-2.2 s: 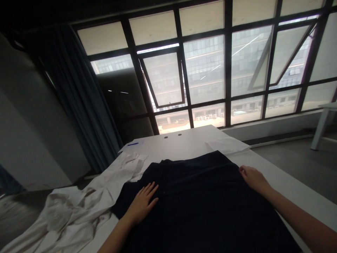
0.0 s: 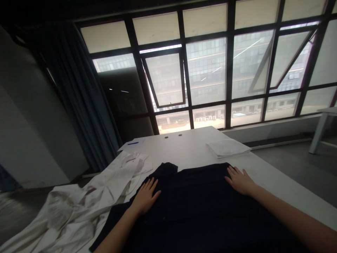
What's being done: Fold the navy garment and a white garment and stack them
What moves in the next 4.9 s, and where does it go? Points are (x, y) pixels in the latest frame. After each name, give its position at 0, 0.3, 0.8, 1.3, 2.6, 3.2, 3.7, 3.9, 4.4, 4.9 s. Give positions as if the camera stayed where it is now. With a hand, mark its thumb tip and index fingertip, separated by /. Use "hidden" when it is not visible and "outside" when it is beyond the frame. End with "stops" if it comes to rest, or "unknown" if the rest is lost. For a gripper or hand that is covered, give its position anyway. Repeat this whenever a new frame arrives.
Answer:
navy polo shirt: (199, 214) (199, 215) (198, 214) (198, 213) (196, 210) (197, 208) (197, 207) (198, 203) (195, 198) (193, 199)
right hand: (224, 177)/(225, 168) (186, 188)/(183, 176) (207, 175)/(209, 166) (233, 169)/(234, 170) (200, 186)/(199, 175) (238, 190)/(234, 179) (228, 188)/(225, 176) (224, 180)/(223, 170) (224, 177)/(224, 167) (223, 184)/(222, 172)

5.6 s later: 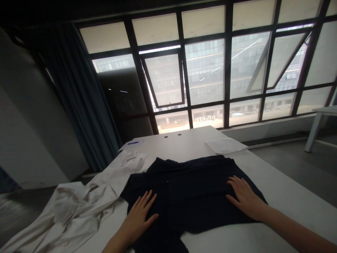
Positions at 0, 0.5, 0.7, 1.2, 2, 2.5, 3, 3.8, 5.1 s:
left hand: (156, 215)/(156, 195) (168, 212)/(172, 200) (193, 208)/(194, 207) (199, 230)/(193, 195) (140, 230)/(144, 207) (159, 240)/(160, 245) (155, 228)/(152, 222) (160, 222)/(155, 214) (147, 245)/(155, 216)
right hand: (227, 195)/(226, 184) (232, 198)/(227, 188) (219, 202)/(212, 197) (215, 212)/(208, 190) (245, 189)/(241, 178) (190, 216)/(190, 213) (176, 210)/(173, 209) (172, 241)/(176, 233) outside/(188, 214)

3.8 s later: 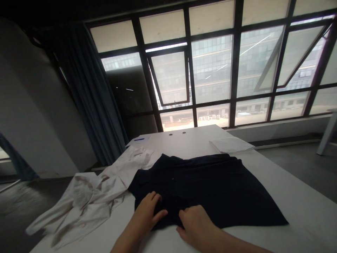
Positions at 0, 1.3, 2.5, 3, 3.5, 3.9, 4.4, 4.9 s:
navy polo shirt: (199, 191) (199, 191) (200, 191) (200, 192) (203, 204) (203, 202) (200, 203) (200, 207)
left hand: (167, 212)/(162, 204) (155, 232)/(162, 207) (134, 226)/(140, 215) (136, 227)/(141, 225) (122, 248)/(134, 237) (198, 184)/(199, 175) (171, 178)/(168, 170) (170, 189)/(166, 178)
right hand: (178, 229)/(182, 223) (204, 246)/(193, 206) (285, 212)/(273, 204) unknown

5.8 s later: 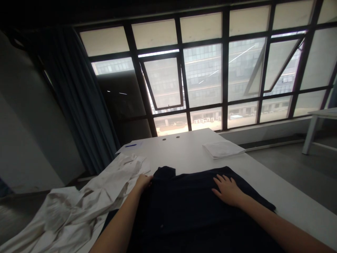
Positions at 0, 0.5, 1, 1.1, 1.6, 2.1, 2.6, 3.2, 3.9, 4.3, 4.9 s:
navy polo shirt: (194, 216) (192, 212) (192, 212) (192, 212) (190, 211) (190, 211) (190, 210) (190, 211) (193, 211) (195, 209) (194, 204)
right hand: (213, 189)/(212, 178) (171, 168)/(172, 168) (169, 163)/(169, 163) (169, 163)/(169, 163) (178, 180)/(175, 180) (180, 184)/(173, 182) (167, 191)/(165, 190) (174, 183)/(174, 174) (226, 168)/(226, 165) (225, 166)/(225, 165) (221, 151)/(221, 151)

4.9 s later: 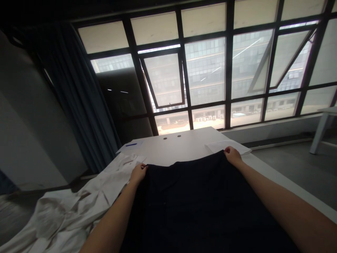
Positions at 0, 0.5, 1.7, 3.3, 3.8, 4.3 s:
navy polo shirt: (196, 209) (196, 207) (195, 218) hidden hidden (194, 205)
left hand: (147, 167)/(146, 168) (190, 203)/(187, 188) outside/(180, 224) unknown
right hand: (226, 152)/(225, 152) (191, 198)/(188, 187) (208, 228)/(200, 206) unknown

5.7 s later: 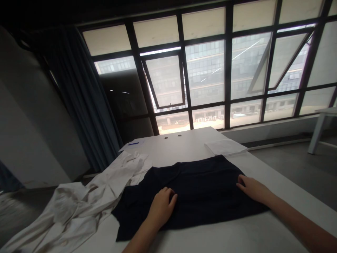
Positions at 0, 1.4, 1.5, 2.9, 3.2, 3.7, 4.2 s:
left hand: (175, 194)/(175, 196) (182, 195)/(181, 197) (182, 195)/(181, 197) (182, 197)/(182, 198) (196, 209)/(195, 208) (206, 224)/(206, 225) (197, 221)/(200, 200)
right hand: (239, 183)/(241, 185) (243, 183)/(249, 190) (244, 183)/(248, 189) (247, 188)/(249, 188) (245, 186)/(248, 186) stops

